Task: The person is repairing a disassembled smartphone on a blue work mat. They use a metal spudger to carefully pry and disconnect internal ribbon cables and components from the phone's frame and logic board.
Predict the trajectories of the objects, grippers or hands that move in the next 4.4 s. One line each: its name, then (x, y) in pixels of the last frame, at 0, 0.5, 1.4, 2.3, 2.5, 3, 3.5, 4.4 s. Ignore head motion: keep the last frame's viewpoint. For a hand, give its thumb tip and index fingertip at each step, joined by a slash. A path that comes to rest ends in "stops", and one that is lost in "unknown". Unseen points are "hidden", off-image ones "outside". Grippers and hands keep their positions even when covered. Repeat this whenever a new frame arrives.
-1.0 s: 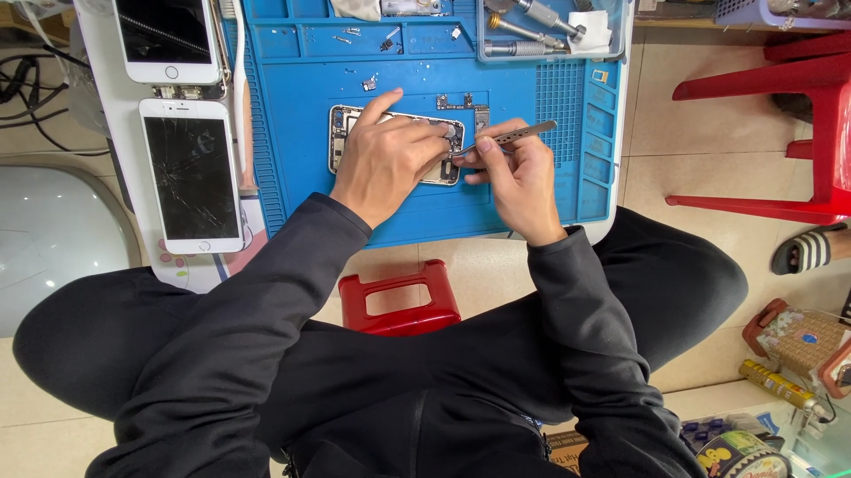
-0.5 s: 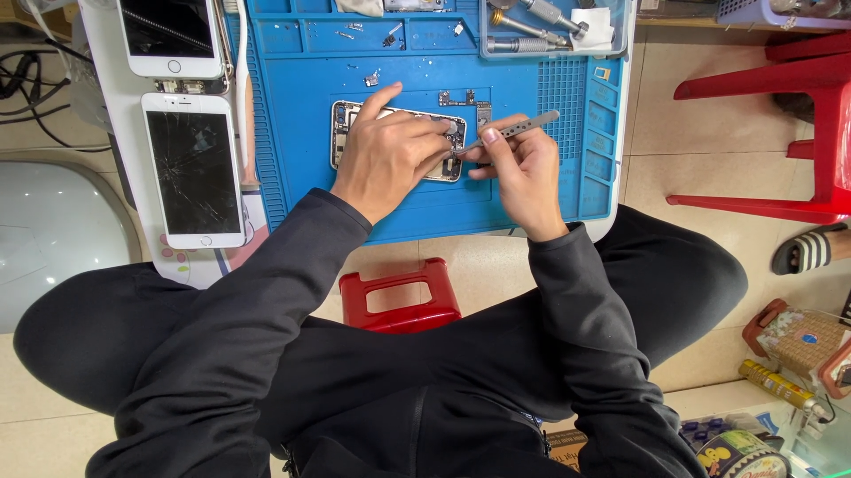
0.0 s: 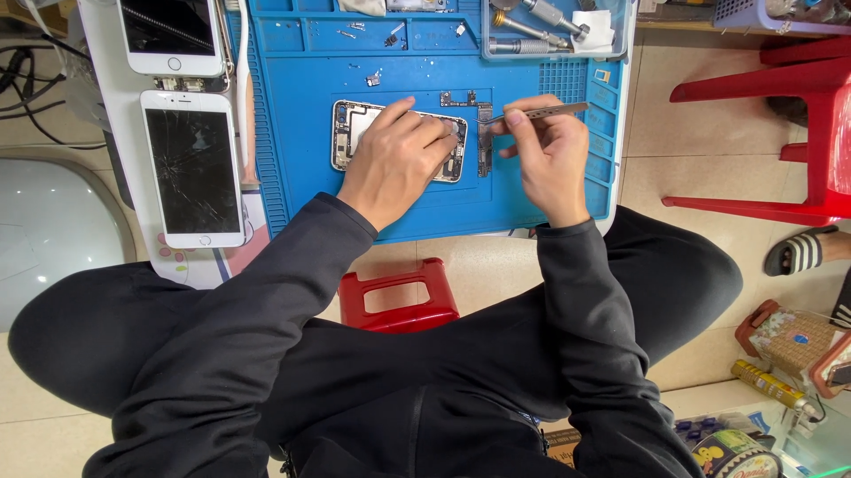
metal tweezers: (535, 114) (515, 114) (507, 109) (503, 111) (498, 114) (542, 107) (567, 119) (576, 85)
right hand: (510, 112)/(500, 115) (492, 115)/(484, 116) (487, 112)/(484, 137) (481, 116)/(478, 133) (477, 117)/(474, 128) (520, 105)/(513, 116) (548, 115)/(541, 116) (559, 76)/(548, 89)

